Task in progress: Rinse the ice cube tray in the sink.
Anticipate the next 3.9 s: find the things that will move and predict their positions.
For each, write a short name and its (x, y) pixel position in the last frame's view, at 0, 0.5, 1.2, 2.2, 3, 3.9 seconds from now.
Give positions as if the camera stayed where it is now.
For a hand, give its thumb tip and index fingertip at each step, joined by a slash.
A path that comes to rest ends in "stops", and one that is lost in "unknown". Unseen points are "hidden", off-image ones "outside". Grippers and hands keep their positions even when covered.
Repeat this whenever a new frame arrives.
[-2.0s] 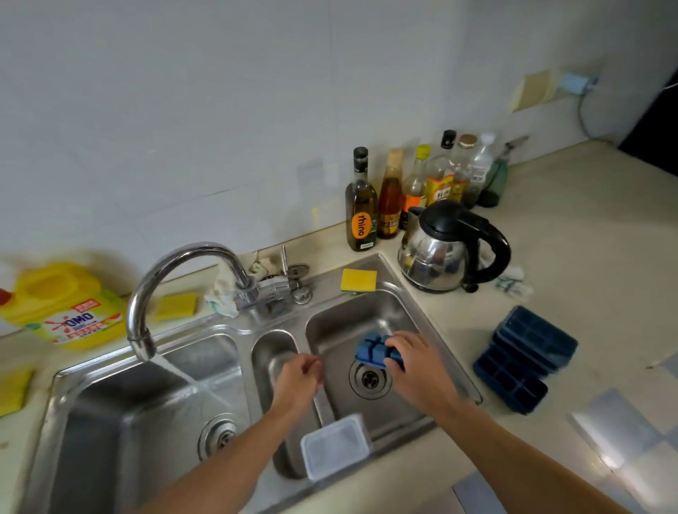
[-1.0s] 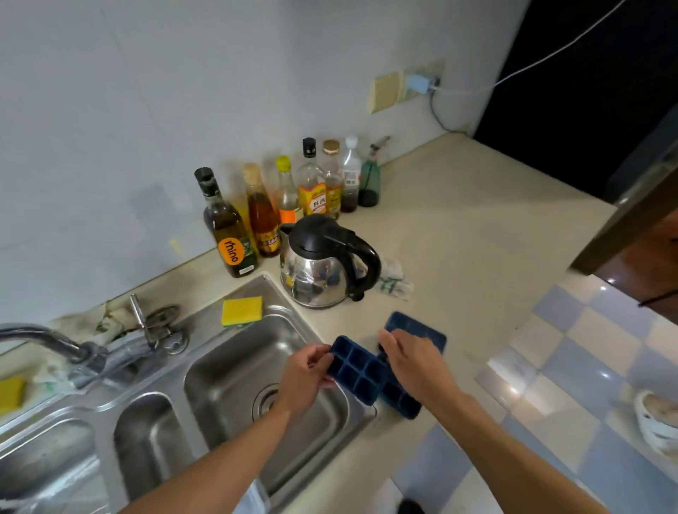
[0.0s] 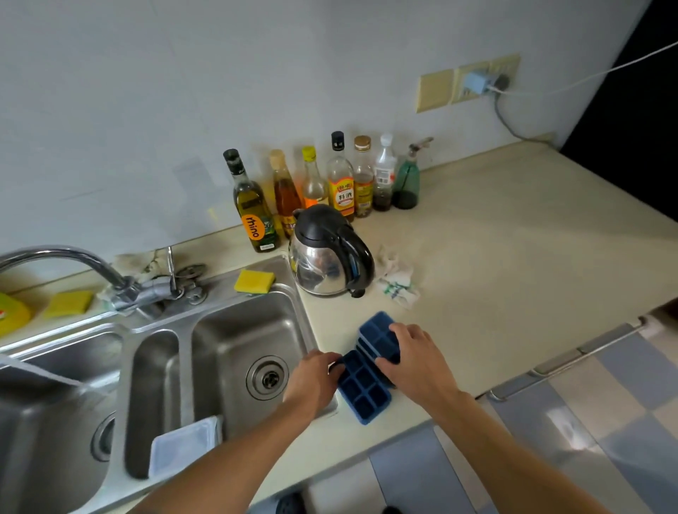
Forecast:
blue ice cube tray: (379, 337) (228, 343) (50, 395) (73, 370) (65, 377) (43, 374)
translucent plastic tray lid: (380, 334) (227, 338) (44, 390) (131, 362) (195, 447) hidden
left hand: (341, 359)/(344, 355) (191, 327)/(233, 332) outside/(57, 377) (43, 365)/(56, 366) (25, 350)/(65, 358) (4, 379)/(25, 372)
right hand: (378, 353)/(389, 324) (205, 358)/(222, 331) outside/(32, 392) (100, 388)/(127, 364) (205, 460)/(190, 408) (28, 376)/(29, 368)

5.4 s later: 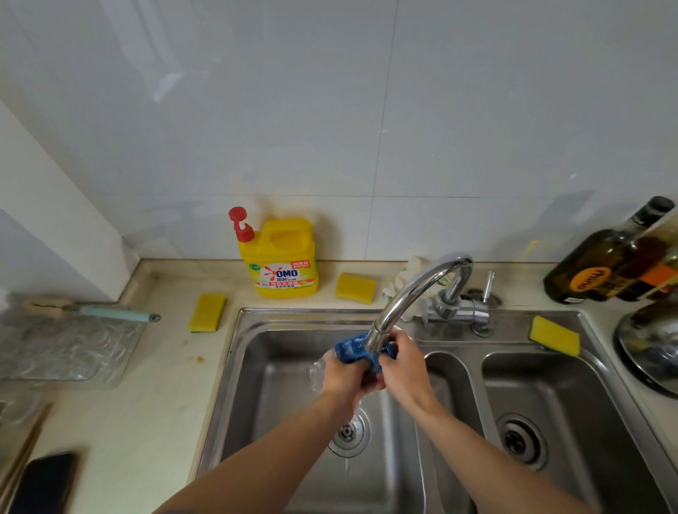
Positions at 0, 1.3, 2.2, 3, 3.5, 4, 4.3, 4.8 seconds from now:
blue ice cube tray: (362, 351) (366, 369) (363, 362) (368, 369) (353, 362) (370, 359) (359, 361) (365, 366)
left hand: (371, 365)/(369, 358) (351, 360)/(356, 373) (339, 356)/(349, 347) (346, 368)/(353, 350) (339, 361)/(345, 357) (366, 370)/(361, 360) (359, 371)/(348, 358) (349, 368)/(353, 363)
right hand: (379, 354)/(376, 336) (370, 373)/(367, 353) (381, 365)/(377, 365) (387, 374)/(378, 369) (367, 361)/(367, 352) (387, 367)/(382, 349) (371, 357)/(376, 350) (378, 352)/(381, 355)

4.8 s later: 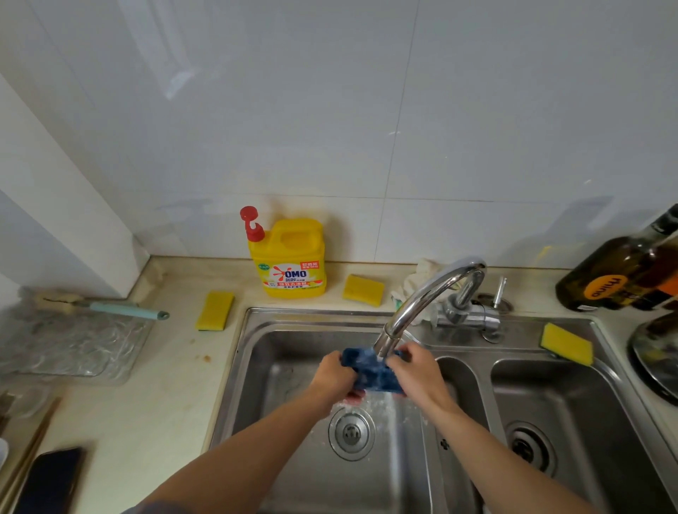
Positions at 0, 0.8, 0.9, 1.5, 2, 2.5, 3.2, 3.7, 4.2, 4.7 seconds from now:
blue ice cube tray: (373, 370) (386, 359) (390, 357) (375, 361) (370, 351) (380, 365) (374, 367) (375, 366) (402, 357) (364, 362)
left hand: (356, 371)/(360, 366) (350, 345)/(371, 357) (351, 344)/(376, 360) (343, 339)/(347, 356) (346, 329)/(342, 340) (346, 359)/(361, 368) (343, 350)/(349, 364) (342, 351)/(349, 360) (379, 344)/(385, 348) (340, 344)/(337, 349)
right hand: (386, 356)/(390, 359) (405, 350)/(402, 336) (409, 348)/(406, 334) (394, 367)/(387, 362) (386, 347)/(373, 345) (409, 347)/(399, 349) (406, 363)/(394, 365) (408, 361)/(396, 365) (435, 354)/(427, 350) (384, 358)/(376, 362)

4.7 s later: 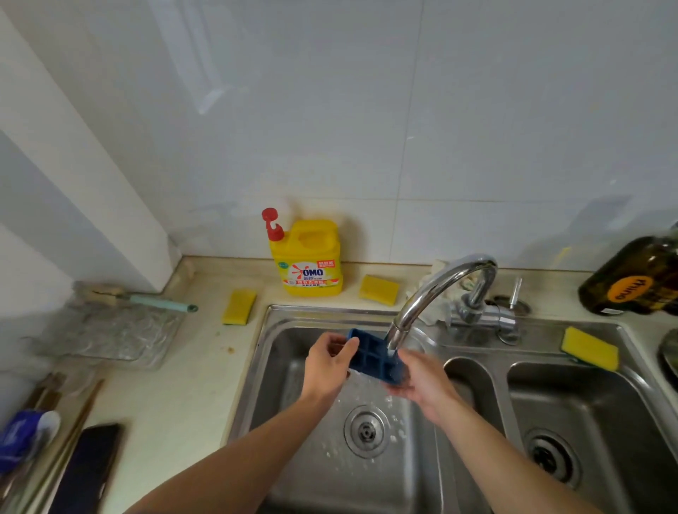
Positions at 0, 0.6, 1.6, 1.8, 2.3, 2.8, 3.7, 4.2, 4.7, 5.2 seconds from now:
blue ice cube tray: (376, 356) (408, 352) (388, 356) (388, 355) (388, 362) (403, 368) (431, 402) (559, 392) outside outside
left hand: (353, 338)/(350, 342) (379, 353)/(389, 361) (356, 340)/(360, 340) (358, 354)/(370, 357) (366, 339)/(365, 341) (372, 352)/(385, 359) (371, 395)/(374, 409) (418, 412)/(422, 426) (501, 447)/(513, 461) (553, 464)/(575, 491)
right hand: (396, 353)/(388, 357) (439, 340)/(429, 346) (414, 348)/(404, 356) (422, 341)/(412, 349) (415, 353)/(399, 368) (433, 345)/(410, 372) (426, 413)/(429, 403) (537, 414)/(559, 372) outside outside

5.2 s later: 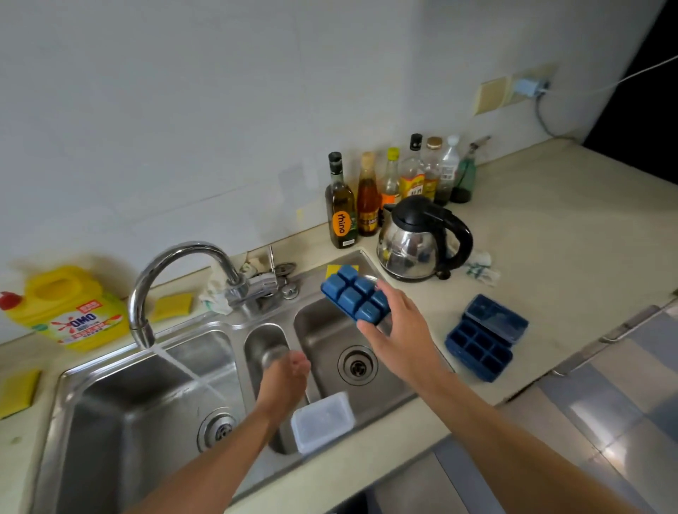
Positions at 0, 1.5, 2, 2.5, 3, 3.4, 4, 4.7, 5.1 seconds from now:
blue ice cube tray: (356, 295) (407, 324) (477, 335) (475, 350) (478, 343) stops
blue ice cube tray: (496, 320) (496, 320) (496, 320) (496, 319) (475, 292) (326, 305) (216, 363) (180, 365) (184, 361)
translucent plastic tray lid: (497, 317) (497, 317) (497, 317) (496, 317) (473, 290) (326, 301) (216, 358) (190, 360) (194, 356)
left hand: (298, 367)/(306, 376) (378, 322)/(385, 312) (447, 318)/(461, 319) (452, 328)/(458, 326) (435, 308)/(437, 322) (289, 298)/(320, 296) (180, 352)/(211, 354) (179, 357)/(193, 363) (177, 341)/(193, 356)
right hand: (361, 318)/(377, 279) (427, 315)/(415, 328) (524, 301)/(523, 313) (521, 320)/(518, 320) (503, 296)/(492, 292) (358, 301)/(349, 303) (213, 385)/(215, 363) (161, 367)/(168, 365) (167, 366)/(175, 365)

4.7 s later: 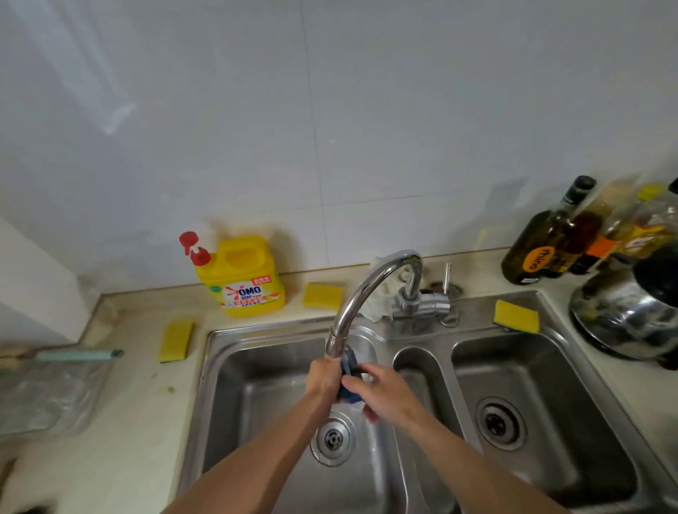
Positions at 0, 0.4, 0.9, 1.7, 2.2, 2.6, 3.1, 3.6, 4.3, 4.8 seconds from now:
blue ice cube tray: (349, 376) (356, 375) (303, 372) (342, 369) (339, 373) (333, 374) (331, 367) (347, 361) (324, 356) (325, 355)
translucent plastic tray lid: (352, 371) (357, 367) (383, 349) (479, 473) (489, 501) (473, 496) (473, 496) (473, 496) hidden hidden
left hand: (341, 363)/(352, 374) (345, 347)/(356, 367) (296, 337)/(302, 370) (337, 368)/(347, 366) (331, 351)/(341, 362) (316, 344)/(338, 357) (321, 343)/(348, 352) (335, 367)/(339, 362) (305, 359)/(306, 351) (325, 373)/(325, 360)
right hand: (341, 379)/(343, 376) (349, 381)/(351, 379) (396, 363)/(396, 381) (516, 512)/(492, 449) (522, 509)/(486, 434) (391, 410)/(391, 369) (344, 382)/(346, 374) (357, 346)/(355, 343) (334, 371)/(329, 361) (325, 368)/(336, 365)

